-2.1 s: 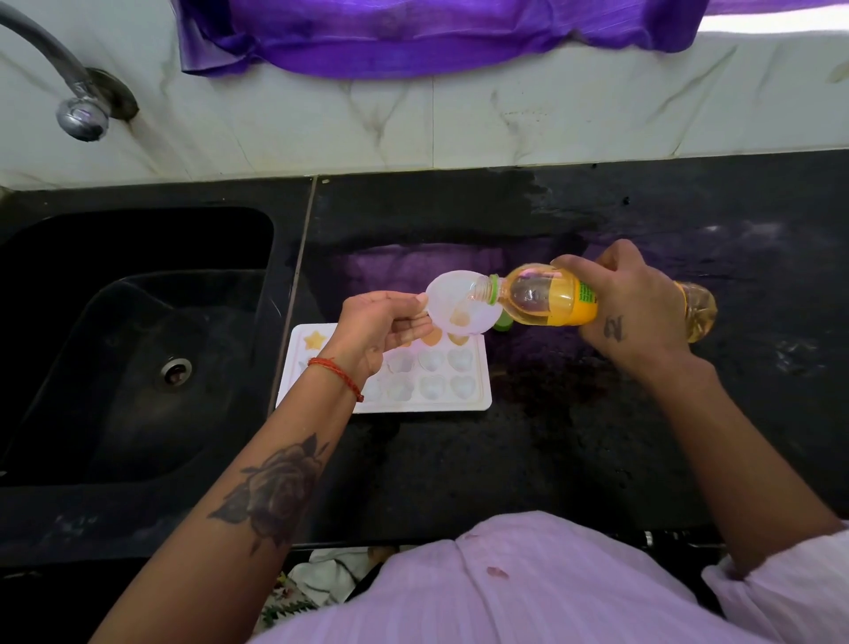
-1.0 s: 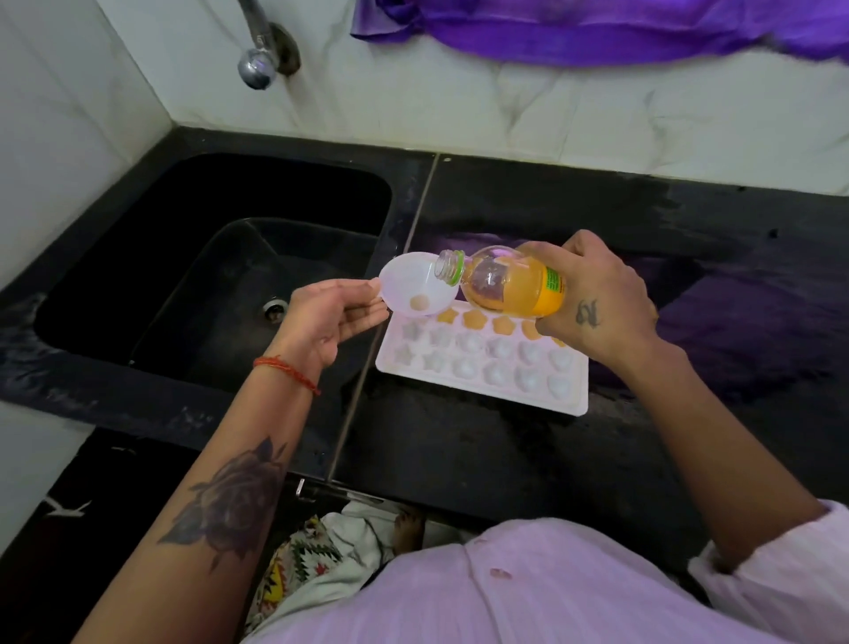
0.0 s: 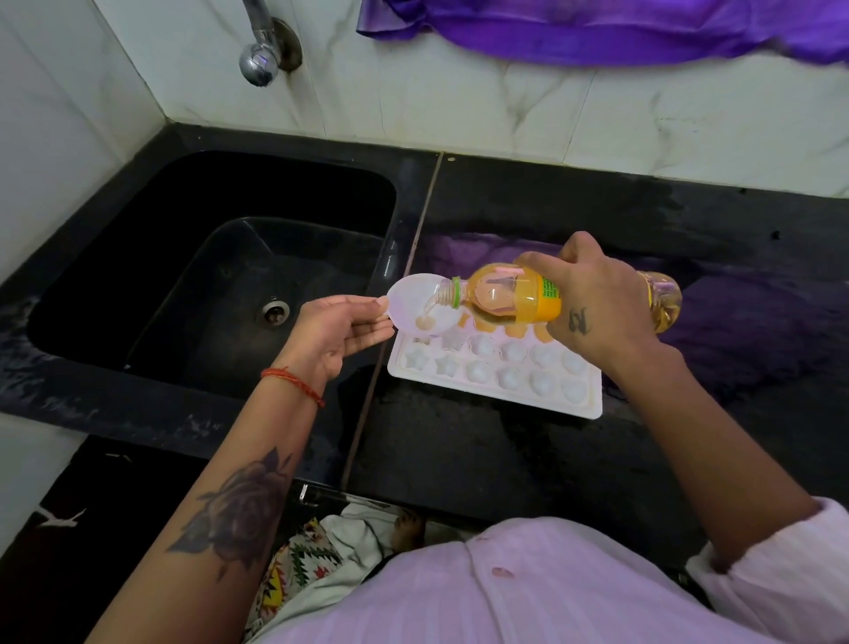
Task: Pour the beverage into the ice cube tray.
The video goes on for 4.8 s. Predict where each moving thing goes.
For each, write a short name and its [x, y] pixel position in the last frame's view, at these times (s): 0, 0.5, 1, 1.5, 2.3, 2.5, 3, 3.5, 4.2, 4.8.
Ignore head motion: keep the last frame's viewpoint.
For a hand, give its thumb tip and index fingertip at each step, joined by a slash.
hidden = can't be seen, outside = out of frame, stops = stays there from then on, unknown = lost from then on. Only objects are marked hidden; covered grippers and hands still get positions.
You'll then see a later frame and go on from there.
clear plastic bottle with yellow label: [553, 296] [558, 292] [593, 303] [594, 303] [627, 317] [629, 318] [629, 315] [662, 324] [671, 331] [701, 336]
small white funnel: [424, 305] [427, 297] [456, 302] [456, 305] [489, 311] [490, 314] [488, 310] [525, 316] [523, 320] [553, 317]
left hand: [386, 308]/[384, 306] [387, 301]/[386, 298] [418, 303]/[415, 304] [419, 305]/[419, 304] [449, 311]/[450, 309] [450, 314]/[451, 312] [449, 310]/[450, 308] [483, 315]/[484, 312] [482, 318]/[485, 314] [511, 312]/[510, 314]
right hand: [554, 309]/[526, 252] [547, 320]/[531, 249] [584, 317]/[563, 258] [584, 317]/[567, 257] [617, 331]/[598, 269] [623, 333]/[599, 273] [612, 334]/[600, 270] [646, 342]/[635, 275] [663, 344]/[642, 280] [681, 351]/[672, 283]

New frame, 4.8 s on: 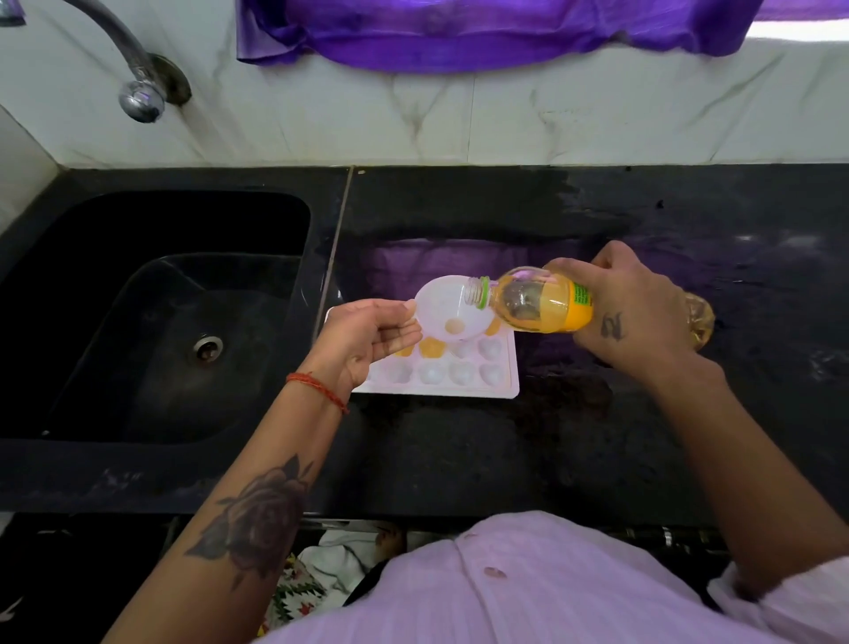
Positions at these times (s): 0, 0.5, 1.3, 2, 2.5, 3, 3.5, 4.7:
clear plastic bottle with yellow label: [584, 304] [593, 309] [622, 314] [634, 321] [613, 310] [492, 307] [453, 328] [448, 322]
small white funnel: [454, 308] [462, 311] [485, 310] [495, 317] [477, 305] [336, 318] [324, 344] [323, 341]
left hand: [414, 310]/[414, 311] [422, 313]/[423, 313] [446, 309]/[446, 311] [454, 317]/[455, 318] [437, 309]/[436, 310] [290, 332]/[291, 329] [283, 355]/[282, 355] [282, 353]/[282, 353]
right hand: [571, 321]/[552, 260] [586, 322]/[561, 266] [607, 335]/[591, 269] [627, 339]/[606, 276] [596, 343]/[582, 268] [484, 346]/[464, 266] [455, 358]/[422, 287] [450, 341]/[415, 284]

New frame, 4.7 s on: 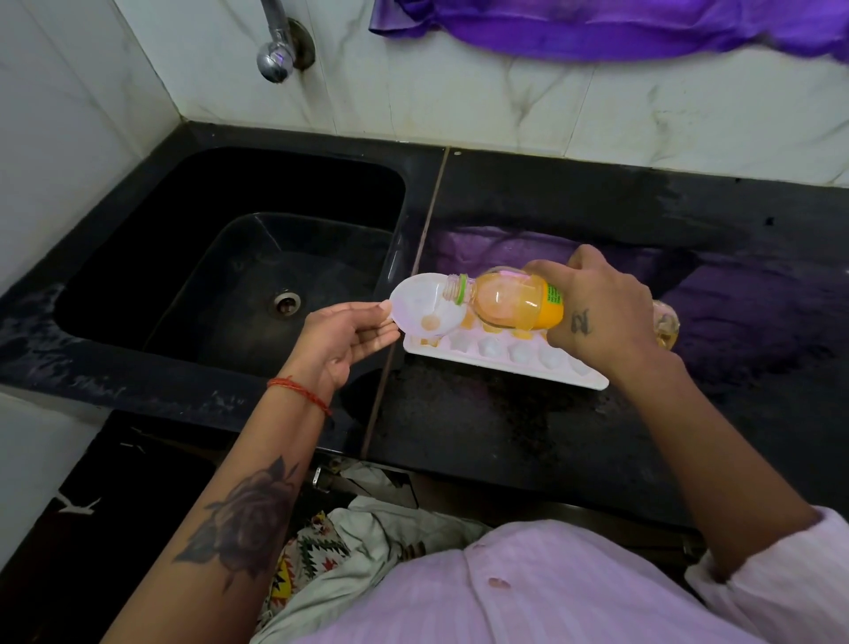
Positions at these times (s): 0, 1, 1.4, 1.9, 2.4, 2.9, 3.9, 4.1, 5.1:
clear plastic bottle with yellow label: [556, 304] [592, 317] [590, 315] [618, 327] [632, 334] [632, 331] [670, 349] [671, 348] [719, 363]
small white funnel: [428, 305] [463, 310] [462, 307] [491, 308] [500, 314] [500, 314] [537, 322] [538, 322] [586, 328]
left hand: [389, 310]/[389, 310] [421, 313]/[421, 312] [419, 311]/[421, 310] [446, 309]/[445, 310] [455, 315]/[453, 315] [454, 315]/[453, 314] [487, 317]/[482, 317] [486, 318]/[482, 317] [529, 321]/[525, 320]
right hand: [554, 323]/[528, 263] [591, 328]/[565, 270] [588, 330]/[564, 270] [606, 354]/[591, 279] [623, 343]/[603, 283] [626, 340]/[603, 280] [658, 358]/[642, 296] [655, 354]/[640, 295] [691, 375]/[688, 310]

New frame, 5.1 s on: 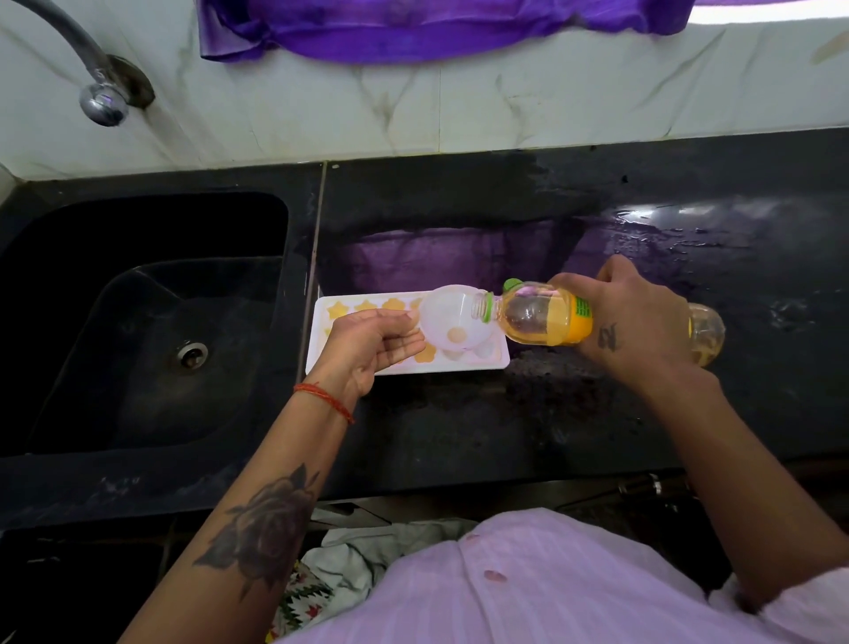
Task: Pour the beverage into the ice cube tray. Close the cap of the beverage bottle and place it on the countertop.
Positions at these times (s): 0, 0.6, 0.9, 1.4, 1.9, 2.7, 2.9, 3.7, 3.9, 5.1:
clear plastic bottle with yellow label: [589, 319] [590, 314] [601, 311] [620, 320] [615, 315] [520, 236] [468, 188] [437, 199] stops
small white funnel: [456, 317] [457, 316] [466, 309] [487, 315] [485, 314] [428, 276] [375, 233] [343, 236] stops
green bottle cap: [512, 285] [512, 285] [512, 285] [512, 285] [512, 285] [512, 285] [512, 285] [512, 285] [510, 288] [433, 109]
left hand: [418, 320]/[414, 321] [419, 318]/[415, 318] [425, 310]/[423, 311] [448, 314]/[447, 314] [448, 314]/[444, 314] [385, 288]/[390, 285] [337, 247]/[339, 245] [338, 225]/[309, 211] [430, 200]/[386, 145] [462, 186]/[420, 131]
right hand: [570, 335]/[554, 277] [576, 330]/[558, 271] [579, 328]/[568, 266] [605, 334]/[591, 272] [596, 333]/[583, 271] [498, 273]/[503, 194] [442, 224]/[459, 150] [469, 245]/[472, 195] [518, 294]/[481, 275] [426, 107]/[420, 102]

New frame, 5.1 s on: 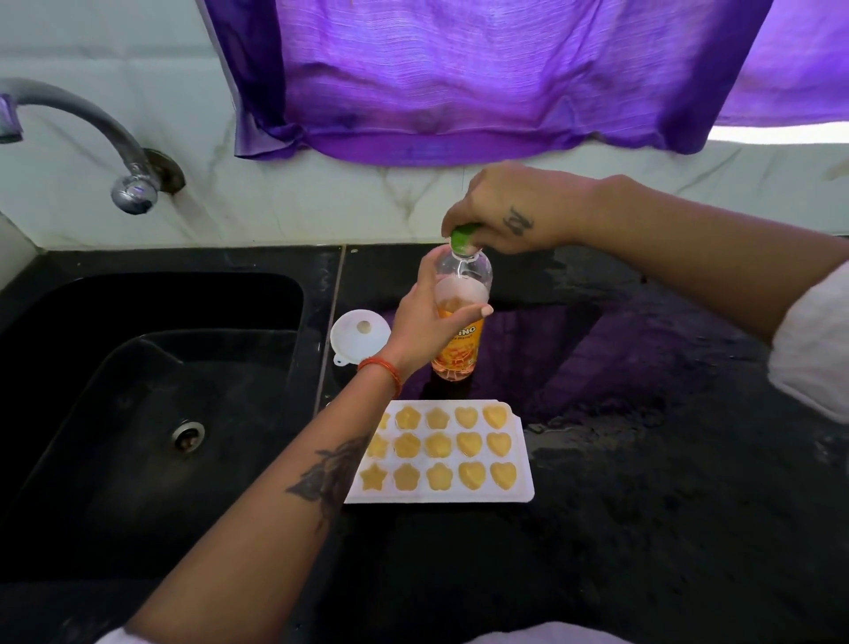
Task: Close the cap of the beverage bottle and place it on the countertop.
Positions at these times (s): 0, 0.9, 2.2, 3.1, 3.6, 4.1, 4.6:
clear plastic bottle with yellow label: [459, 316] [457, 317] [458, 318] [458, 312] [478, 219] stops
small white funnel: [361, 337] [361, 337] [361, 337] [361, 337] [361, 337] [361, 337] [367, 317]
green bottle cap: [464, 239] [462, 239] [464, 239] [465, 238] [486, 146] stops
left hand: [488, 305]/[446, 245] [484, 307]/[445, 246] [485, 310]/[449, 246] [446, 346]/[442, 316] [451, 297]/[451, 278] [383, 282]/[359, 284] [385, 300]/[367, 309]
right hand: [456, 236]/[450, 226] [453, 243]/[441, 224] [453, 243]/[450, 218] [435, 348]/[466, 315] [464, 249]/[490, 226] [482, 339]/[477, 316] [502, 403]/[485, 396]

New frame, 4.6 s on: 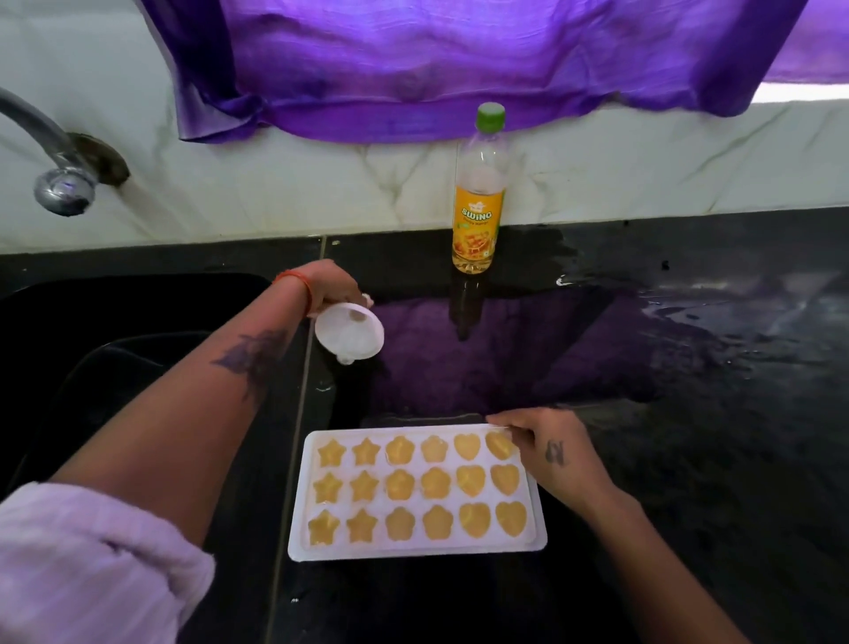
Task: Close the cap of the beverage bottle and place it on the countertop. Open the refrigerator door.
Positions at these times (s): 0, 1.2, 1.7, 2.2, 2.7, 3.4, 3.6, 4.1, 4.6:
small white funnel: [349, 331] [361, 263] [361, 263] hidden hidden hidden hidden hidden hidden
left hand: [370, 307]/[350, 319] [349, 389]/[333, 361] [201, 638]/[165, 611] outside unknown
right hand: [507, 428]/[488, 419] [499, 411]/[486, 398] [278, 583]/[274, 520] outside outside unknown

